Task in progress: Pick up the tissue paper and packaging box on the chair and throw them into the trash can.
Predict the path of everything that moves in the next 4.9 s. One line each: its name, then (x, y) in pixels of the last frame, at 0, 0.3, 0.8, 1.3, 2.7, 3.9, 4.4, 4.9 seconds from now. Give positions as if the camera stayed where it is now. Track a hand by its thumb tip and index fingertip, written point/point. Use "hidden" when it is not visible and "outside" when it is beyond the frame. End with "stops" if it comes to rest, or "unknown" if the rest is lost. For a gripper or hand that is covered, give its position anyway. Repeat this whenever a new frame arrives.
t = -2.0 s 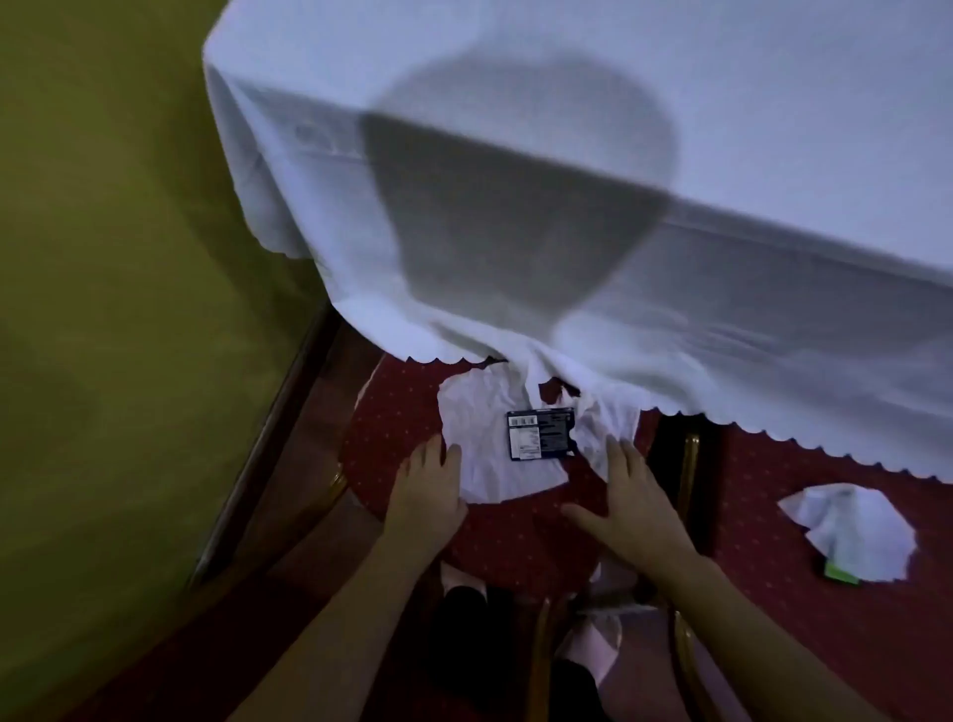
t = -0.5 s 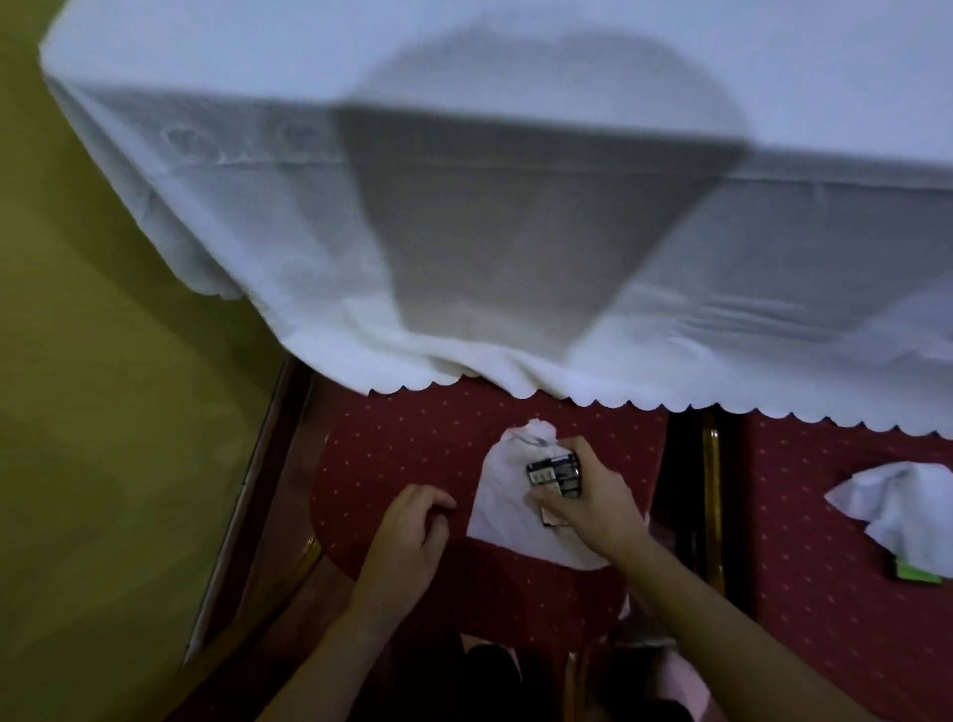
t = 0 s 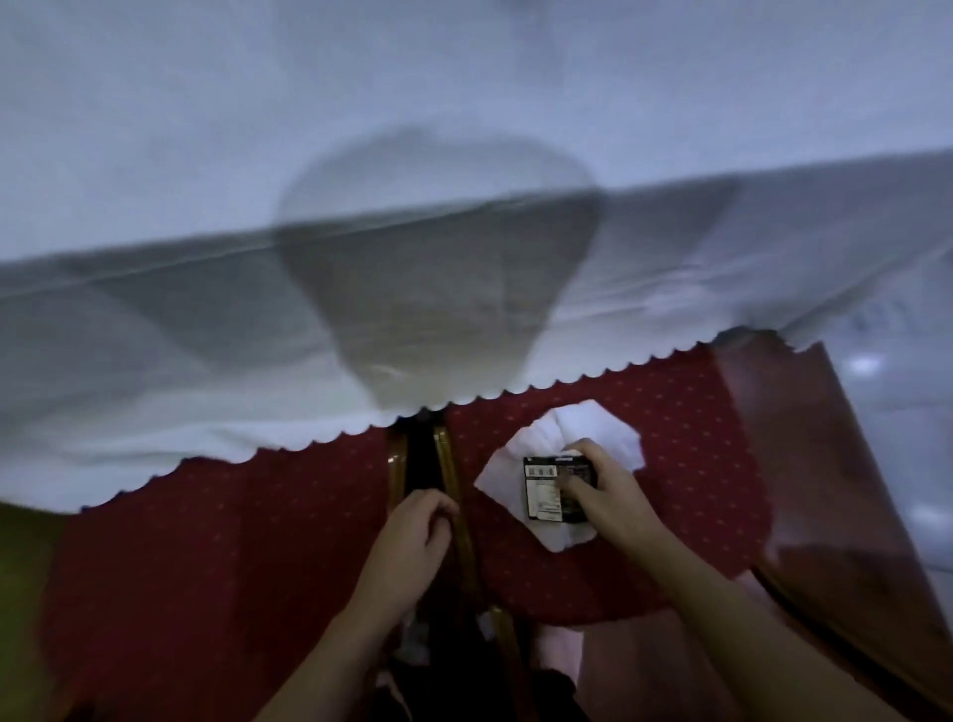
black packaging box with white tissue: (554, 484) (698, 481) (734, 490) (950, 530) outside outside (862, 100) hidden
green packaging box with white tissue: (587, 448) (587, 448) (604, 465) (705, 513) outside outside (797, 139) (754, 198)
left hand: (447, 516)/(462, 509) (602, 490)/(577, 418) (613, 515)/(596, 449) (724, 519)/(706, 495) outside outside (814, 147)/(805, 139) (767, 200)/(749, 201)
right hand: (564, 474)/(561, 471) (707, 481)/(705, 472) (727, 487)/(729, 478) (914, 508)/(914, 490) outside outside (847, 108)/(832, 113) (788, 193)/(777, 200)

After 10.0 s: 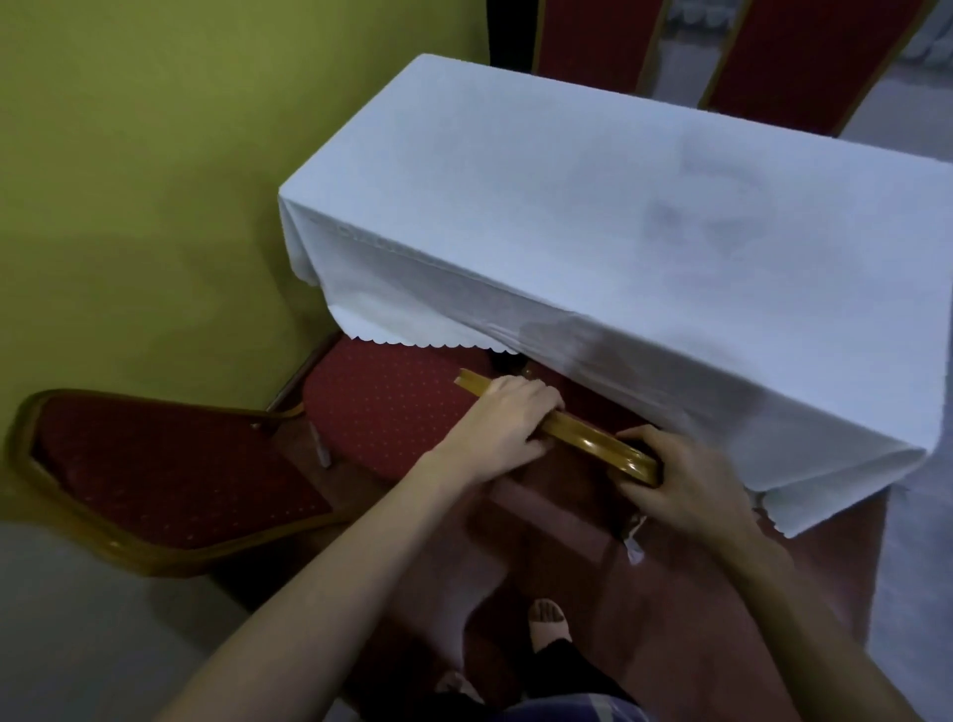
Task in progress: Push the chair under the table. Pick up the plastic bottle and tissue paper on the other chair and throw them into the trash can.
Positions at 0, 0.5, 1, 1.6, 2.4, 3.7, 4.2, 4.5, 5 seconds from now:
red padded chair with gold frame: (298, 447) (298, 447) (294, 444) (306, 435) (360, 335) hidden hidden hidden hidden
left hand: (552, 440)/(558, 413) (313, 446)/(320, 438) (42, 451)/(57, 461) (70, 466)/(87, 443) (237, 329)/(238, 314) outside outside outside outside
right hand: (617, 476)/(610, 436) (339, 456)/(344, 424) (78, 564)/(104, 471) (111, 543)/(123, 458) (306, 374)/(319, 347) outside outside outside outside

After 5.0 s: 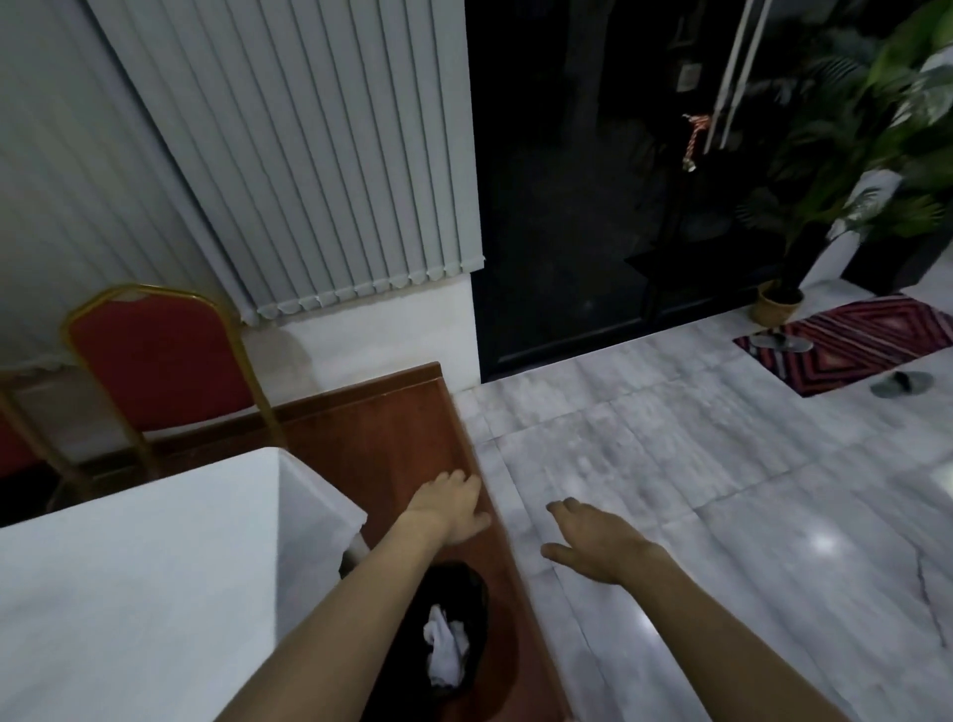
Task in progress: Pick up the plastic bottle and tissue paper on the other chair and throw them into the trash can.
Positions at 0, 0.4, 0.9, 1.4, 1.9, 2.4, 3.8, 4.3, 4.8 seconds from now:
left hand: (489, 514)/(474, 482) (454, 447)/(437, 431) (354, 368)/(339, 368) (268, 354)/(251, 364) (222, 304)/(204, 313) (131, 328)/(118, 344) (103, 403)/(112, 417) (27, 474)/(34, 485) (52, 530)/(57, 542)
right hand: (541, 543)/(553, 506) (507, 434)/(510, 413) (405, 340)/(401, 327) (309, 318)/(296, 314) (231, 248)/(221, 249) (124, 252)/(107, 255) (36, 389)/(24, 412) outside (11, 549)/(5, 585)

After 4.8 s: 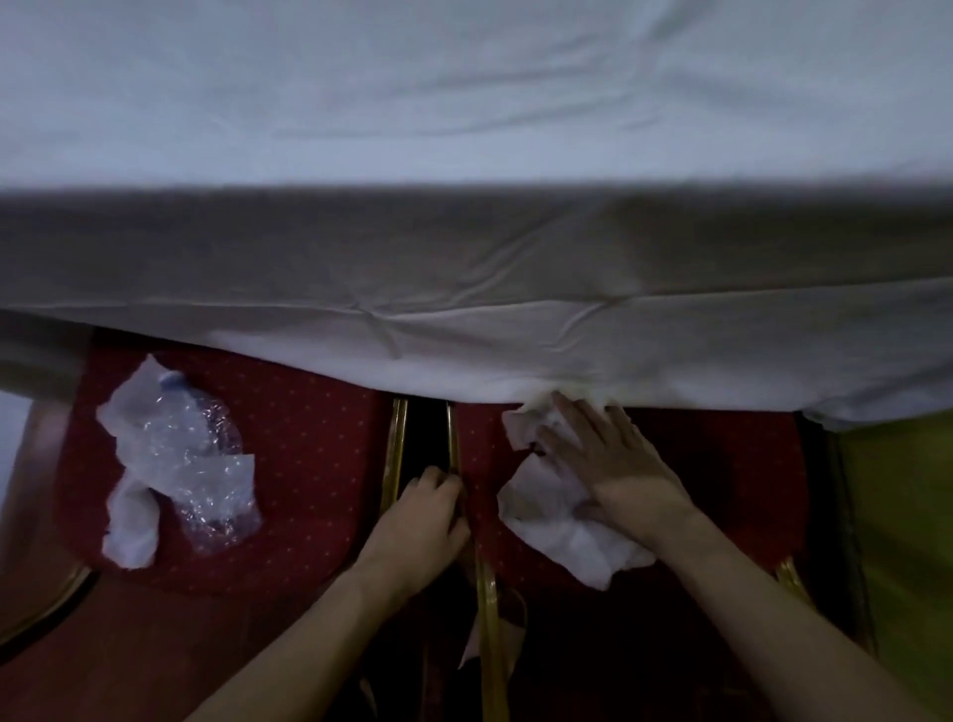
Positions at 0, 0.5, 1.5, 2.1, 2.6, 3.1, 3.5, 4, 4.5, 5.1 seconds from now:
crumpled white tissue: (573, 494) (599, 511) (272, 449) (256, 495) (93, 544) outside outside outside outside outside
clear plastic bottle with tissue: (182, 460) (182, 460) (182, 460) (164, 478) outside outside outside outside outside outside
left hand: (470, 506)/(471, 484) (467, 512)/(474, 506) (146, 478)/(107, 464) (166, 483)/(165, 463) outside outside outside outside outside outside
right hand: (587, 523)/(554, 431) (585, 538)/(577, 486) (243, 469)/(264, 428) (213, 501)/(237, 474) (43, 561)/(12, 564) outside outside outside outside outside

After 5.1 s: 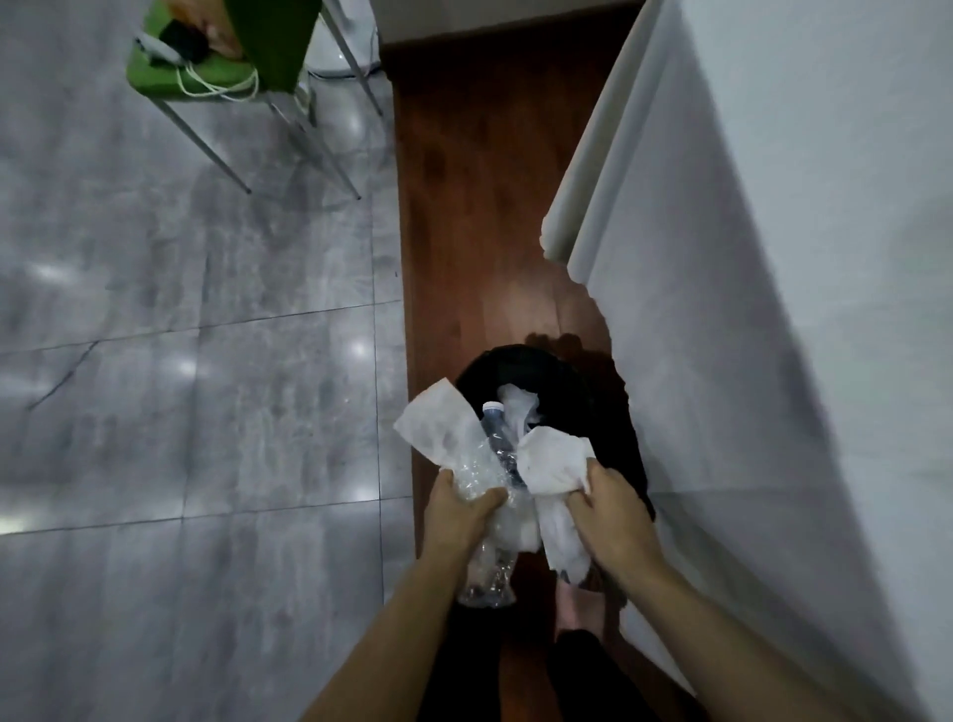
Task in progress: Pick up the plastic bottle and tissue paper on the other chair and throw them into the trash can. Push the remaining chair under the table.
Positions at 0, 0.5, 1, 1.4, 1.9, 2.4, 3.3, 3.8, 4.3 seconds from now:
crumpled white tissue: (557, 488) (528, 424) (516, 430) stops
clear plastic bottle with tissue: (484, 491) (495, 425) (502, 450) (502, 450) (502, 450) (502, 450) hidden hidden hidden
left hand: (507, 492)/(479, 476) (497, 428)/(484, 423) (486, 477)/(490, 470) outside unknown
right hand: (575, 484)/(579, 480) (540, 451)/(542, 421) (542, 524)/(545, 466) outside unknown

